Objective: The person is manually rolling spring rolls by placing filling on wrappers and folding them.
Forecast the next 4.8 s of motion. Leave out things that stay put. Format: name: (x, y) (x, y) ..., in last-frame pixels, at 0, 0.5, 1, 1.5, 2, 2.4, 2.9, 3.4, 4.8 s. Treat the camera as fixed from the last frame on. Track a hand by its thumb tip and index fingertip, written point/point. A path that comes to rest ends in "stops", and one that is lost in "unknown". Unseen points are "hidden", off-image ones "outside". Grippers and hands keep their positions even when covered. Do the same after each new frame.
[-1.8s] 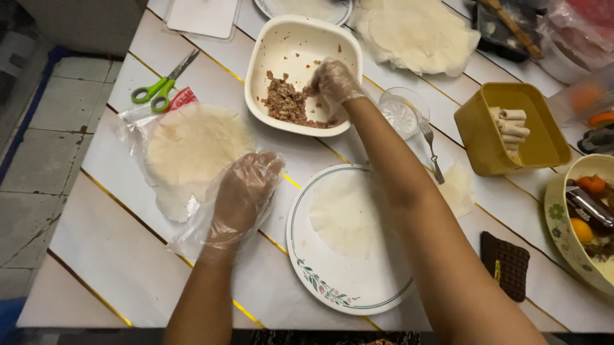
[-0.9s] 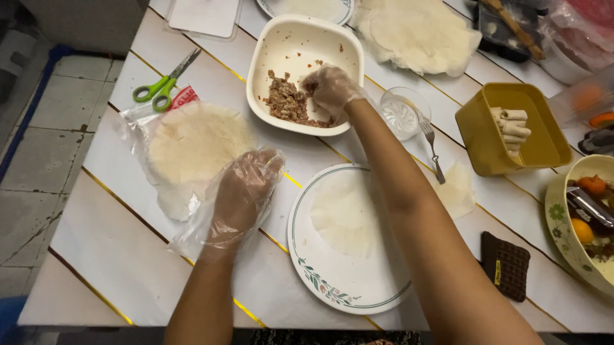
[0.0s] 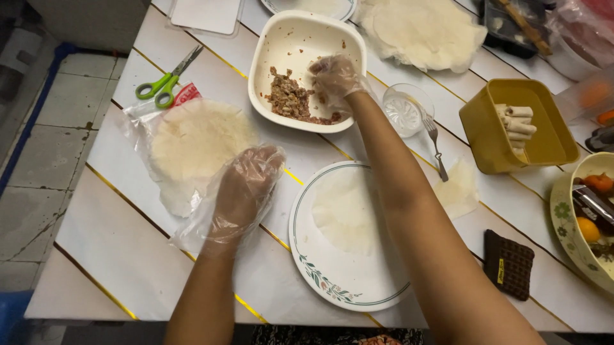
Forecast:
small portion of minced meat filling: (316, 68) hidden hidden hidden (368, 130) (370, 224) (369, 225) (372, 229) (370, 231)
left hand: (273, 169)/(281, 154) (270, 165)/(280, 151) (273, 166)/(280, 152) (274, 165)/(283, 149) (294, 169)/(292, 162) (348, 192)/(356, 182) (342, 213)/(350, 196) (389, 204)/(384, 225) (362, 235)/(366, 227)
right hand: (320, 77)/(310, 73) (322, 79)/(313, 75) (311, 88)/(321, 89) (314, 87)/(316, 85) (368, 141)/(361, 131) (369, 233)/(366, 219) (379, 231)/(375, 219) (370, 237)/(366, 230) (380, 237)/(377, 232)

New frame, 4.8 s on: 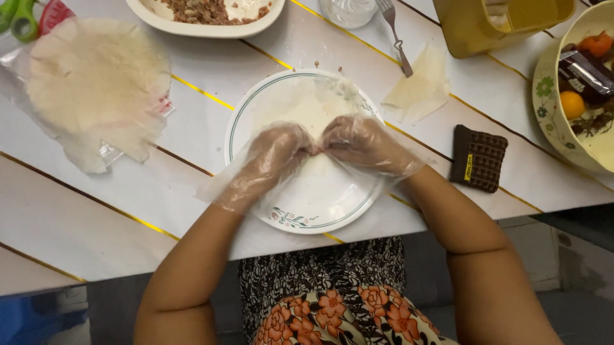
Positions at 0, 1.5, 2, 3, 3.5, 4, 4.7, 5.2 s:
left hand: (309, 156)/(311, 146) (315, 151)/(313, 146) (313, 144)/(309, 144) (316, 147)/(308, 143) (317, 148)/(313, 138) (316, 151)/(317, 145) (313, 150)/(308, 140) (228, 92)/(231, 92)
right hand: (327, 154)/(323, 149) (327, 153)/(326, 143) (320, 156)/(310, 137) (331, 147)/(325, 130) (323, 154)/(318, 142) (341, 143)/(337, 133) (321, 153)/(318, 144) (348, 93)/(352, 74)

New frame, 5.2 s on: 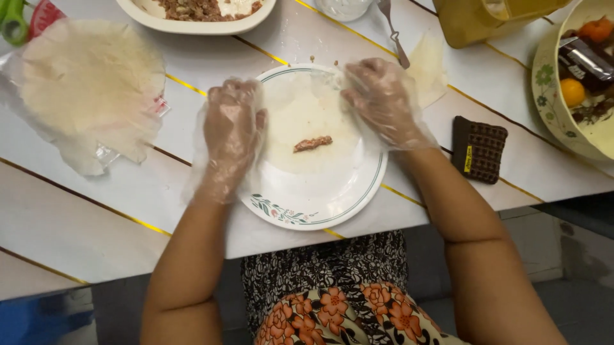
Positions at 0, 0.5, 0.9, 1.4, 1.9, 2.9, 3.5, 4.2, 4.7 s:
left hand: (223, 91)/(226, 91) (276, 113)/(268, 109) (311, 145)/(309, 139) (294, 144)/(297, 134) (294, 145)/(297, 133) (309, 145)/(308, 136) (311, 143)/(308, 131) (319, 142)/(315, 135) (309, 144)/(307, 138)
right hand: (345, 89)/(349, 70) (344, 80)/(342, 74) (319, 149)/(316, 137) (317, 155)/(314, 137) (313, 152)/(311, 136) (326, 147)/(320, 135) (326, 141)/(321, 134) (325, 147)/(321, 136) (333, 144)/(330, 136)

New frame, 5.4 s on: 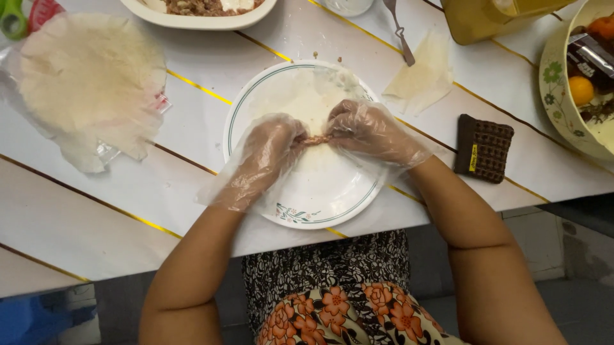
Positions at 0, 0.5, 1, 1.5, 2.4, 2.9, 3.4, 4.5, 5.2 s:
left hand: (308, 146)/(307, 136) (261, 107)/(268, 106) (239, 95)/(247, 77) (247, 110)/(255, 97) (232, 99)/(225, 81) (191, 80)/(178, 73) (229, 83)/(218, 77) (274, 104)/(275, 99) (270, 105)/(266, 104)
right hand: (331, 144)/(328, 133) (375, 90)/(363, 76) (354, 78)/(352, 78) (349, 71)/(341, 53) (331, 108)/(327, 102) (255, 140)/(262, 143) (274, 142)/(269, 140) (318, 127)/(301, 118) (341, 133)/(323, 116)

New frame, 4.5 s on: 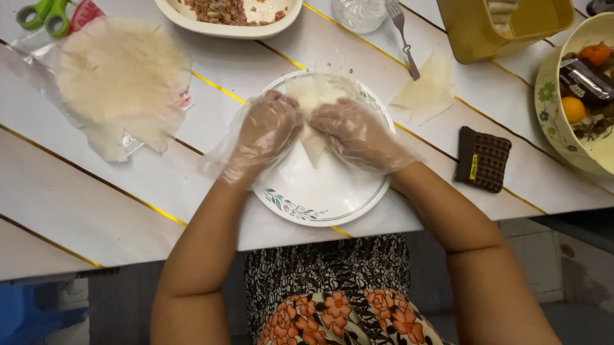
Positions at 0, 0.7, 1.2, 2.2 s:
left hand: (285, 111)/(286, 106) (281, 111)/(278, 110) (282, 118)/(279, 129) (299, 118)/(298, 118)
right hand: (327, 132)/(311, 123) (346, 141)/(330, 124) (363, 89)/(366, 77) (342, 98)/(329, 75)

